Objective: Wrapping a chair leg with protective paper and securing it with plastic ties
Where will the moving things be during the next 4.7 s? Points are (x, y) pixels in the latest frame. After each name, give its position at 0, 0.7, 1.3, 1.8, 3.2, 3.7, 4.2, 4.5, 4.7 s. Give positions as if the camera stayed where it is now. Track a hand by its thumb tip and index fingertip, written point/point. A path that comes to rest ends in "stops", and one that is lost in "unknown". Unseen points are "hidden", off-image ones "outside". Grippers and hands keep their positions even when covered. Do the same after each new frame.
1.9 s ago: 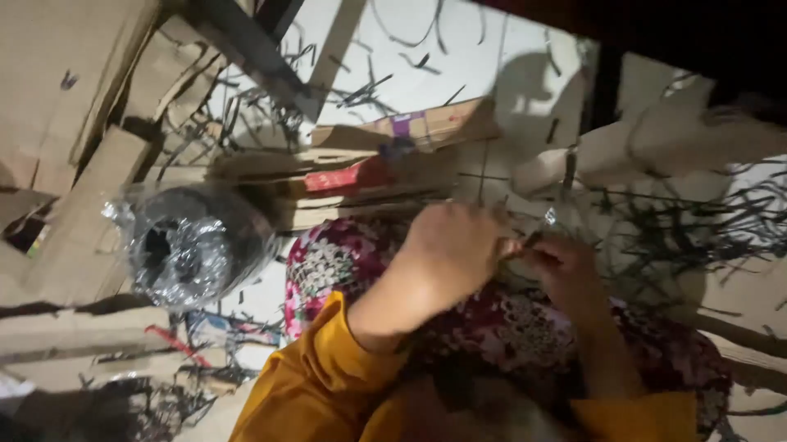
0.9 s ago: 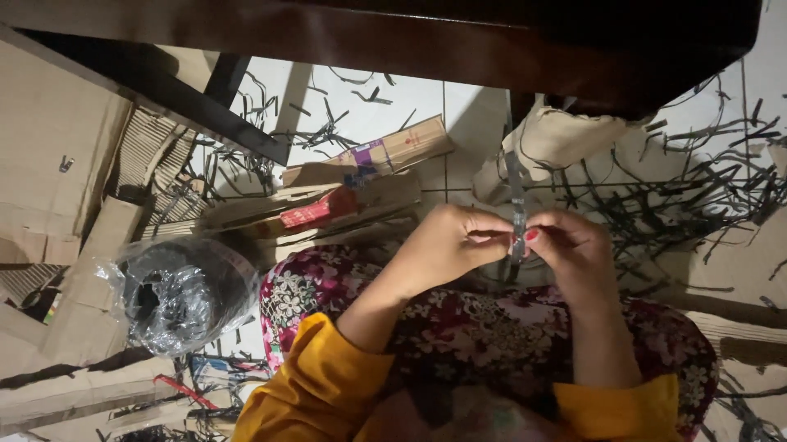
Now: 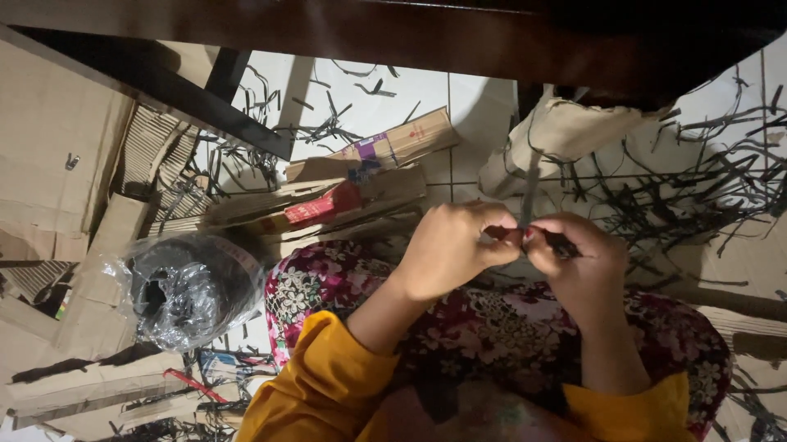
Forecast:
black plastic tie strip: (526, 219) (523, 225) (532, 225) (532, 224) (617, 260) (631, 248) (556, 226) (554, 220) (571, 211)
left hand: (516, 236)/(511, 231) (519, 218)/(517, 206) (530, 227)/(526, 214) (526, 225)/(527, 219) (456, 240)/(447, 235) (425, 229)/(414, 218) (555, 240)/(553, 197) (554, 211)/(560, 209) (534, 210)/(538, 216)
right hand: (531, 229)/(539, 223) (527, 256)/(532, 243) (535, 241)/(544, 215) (538, 227)/(543, 219) (652, 249)/(648, 262) (647, 252)/(636, 236) (568, 231)/(552, 210) (568, 243)/(553, 221) (596, 225)/(593, 206)

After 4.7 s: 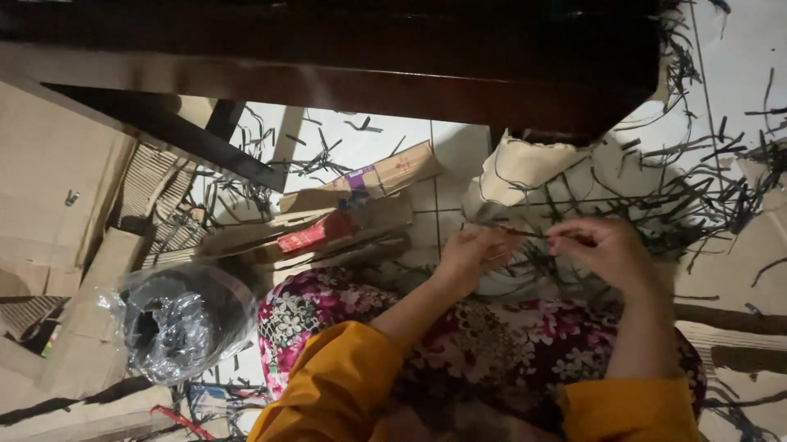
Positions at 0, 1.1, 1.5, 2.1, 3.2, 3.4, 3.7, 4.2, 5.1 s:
black plastic tie strip: (531, 235) (545, 203) (473, 186) (486, 196) (494, 212) (492, 213) (491, 214) (496, 209) (484, 217)
left hand: (498, 234)/(502, 239) (420, 178)/(451, 171) (448, 181)/(453, 170) (457, 222)/(463, 217) (486, 219)/(499, 209) (484, 223)/(499, 208) (484, 217)/(501, 209) (493, 217)/(494, 208) (483, 215)/(486, 213)
right hand: (554, 247)/(550, 229) (546, 192)/(545, 201) (532, 186)/(532, 190) (508, 200)/(509, 201) (501, 228)/(501, 223) (500, 230)/(495, 226) (497, 225)/(492, 221) (499, 213)/(502, 206) (493, 236)/(482, 225)

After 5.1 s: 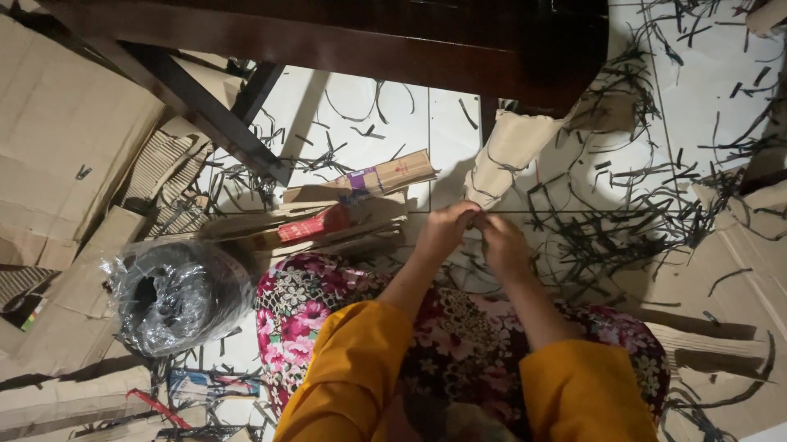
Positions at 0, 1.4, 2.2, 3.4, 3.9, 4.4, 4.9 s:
black plastic tie strip: (477, 215) (501, 214) (485, 212) (483, 222) (480, 215) (494, 210) (492, 197)
left hand: (476, 211)/(479, 211) (482, 216)/(490, 223) (471, 224)/(480, 221) (481, 229)/(474, 222) (459, 226)/(458, 218) (489, 230)/(490, 223) (492, 326)/(494, 313)
right hand: (484, 233)/(475, 222) (501, 207)/(499, 209) (489, 226)/(488, 224) (493, 229)/(487, 225) (504, 213)/(507, 211) (510, 229)/(510, 225) (537, 242)/(534, 259)

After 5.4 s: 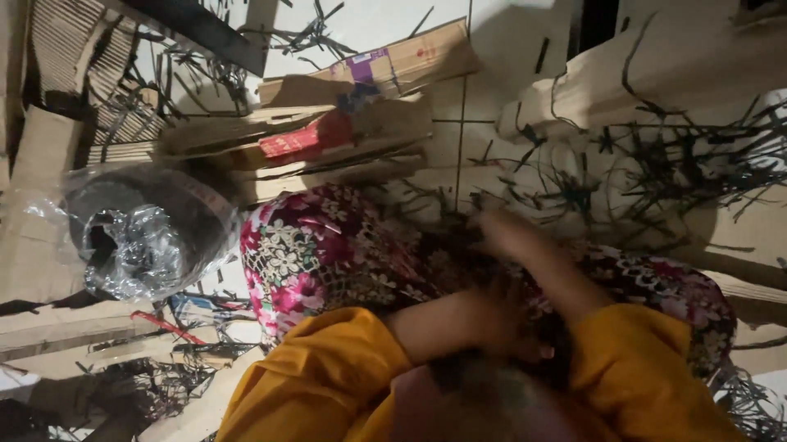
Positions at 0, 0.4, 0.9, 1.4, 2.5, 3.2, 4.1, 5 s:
black plastic tie strip: (526, 134) (526, 134) (503, 160) (499, 151) (502, 169) (502, 169) (502, 169) hidden
black plastic tie strip: hidden hidden hidden hidden hidden (460, 194) (475, 233) (590, 150)
scissors: hidden (570, 233) (578, 221) (603, 234) (570, 223) hidden hidden hidden
dark wooden chair: (203, 25) (203, 25) (203, 25) (203, 25) (203, 25) (203, 25) (203, 25) outside
left hand: (543, 355)/(543, 302) (494, 189)/(494, 182) (485, 144)/(499, 156) (459, 183)/(473, 175) (479, 208)/(475, 208) (443, 201)/(437, 189) (477, 222)/(486, 213) (422, 206)/(420, 194)
right hand: (479, 252)/(476, 232) (603, 259)/(595, 238) (610, 247)/(610, 219) (603, 257)/(616, 235) (576, 233)/(569, 239) (454, 218)/(460, 214) (474, 250)/(471, 239) (555, 125)/(623, 115)

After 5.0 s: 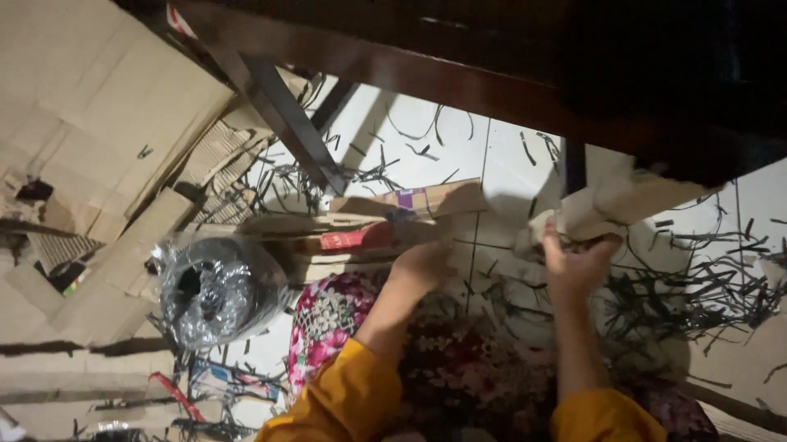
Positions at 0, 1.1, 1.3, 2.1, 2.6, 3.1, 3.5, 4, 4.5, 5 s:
black plastic tie strip: (578, 246) (545, 270) (510, 266) (451, 247) (416, 236) (410, 189) (427, 205) (453, 230) (481, 270) (467, 258)
cardboard strip with purple label: (408, 201) (451, 259) (383, 236) (247, 217) (267, 170) (332, 141) (325, 127) (306, 163) (408, 227) (437, 232)
dark wooden chair: (504, 61) outside stops
left hand: (444, 268)/(443, 260) (446, 247)/(441, 240) (405, 229)/(403, 220) (288, 229)/(283, 217) (332, 183)/(308, 165) (345, 173)/(344, 167) (354, 170)/(350, 168) (359, 193)/(357, 185) (404, 238)/(394, 246) (434, 241)/(428, 229)
right hand: (553, 224)/(601, 224) (527, 267)/(539, 263) (499, 278)/(509, 265) (513, 282)/(501, 277) (415, 227)/(413, 236) (391, 187)/(411, 176) (381, 169)/(404, 166) (431, 228)/(451, 207) (460, 273)/(475, 248) (450, 256)/(473, 244)

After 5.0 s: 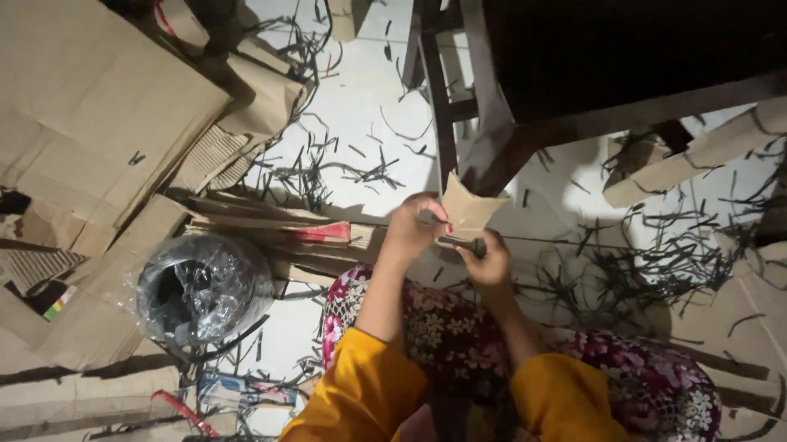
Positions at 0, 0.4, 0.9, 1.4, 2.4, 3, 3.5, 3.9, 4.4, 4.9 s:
black plastic tie strip: (470, 246) (477, 237) (479, 246) (503, 239) (561, 223) (655, 264) (580, 194) (525, 190) (482, 231) (479, 233)
cardboard strip with purple label: (467, 211) (457, 213) (455, 213) hidden hidden (512, 289) stops
plain cardboard strip: hidden hidden hidden hidden (484, 239) (519, 250) (476, 194) (481, 172) (486, 172) (488, 175)
cardboard strip with red tape: (316, 232) (316, 232) (316, 232) (316, 232) (316, 232) (316, 232) (283, 219) (329, 232) stops
left hand: (449, 227)/(443, 216) (452, 227)/(444, 222) (452, 237)/(445, 219) (453, 289)/(444, 285) (457, 242)/(455, 220) (429, 255)/(441, 237) (386, 229)/(350, 214) (472, 211)/(439, 178) (456, 220)/(448, 185) (454, 225)/(434, 178)
right hand: (454, 245)/(474, 232) (468, 239)/(479, 231) (456, 243)/(481, 229) (454, 292)/(458, 276) (544, 236)/(545, 215) (619, 239)/(606, 243) (555, 175)/(553, 176) (509, 173)/(544, 156) (451, 234)/(470, 223) (455, 240)/(477, 215)

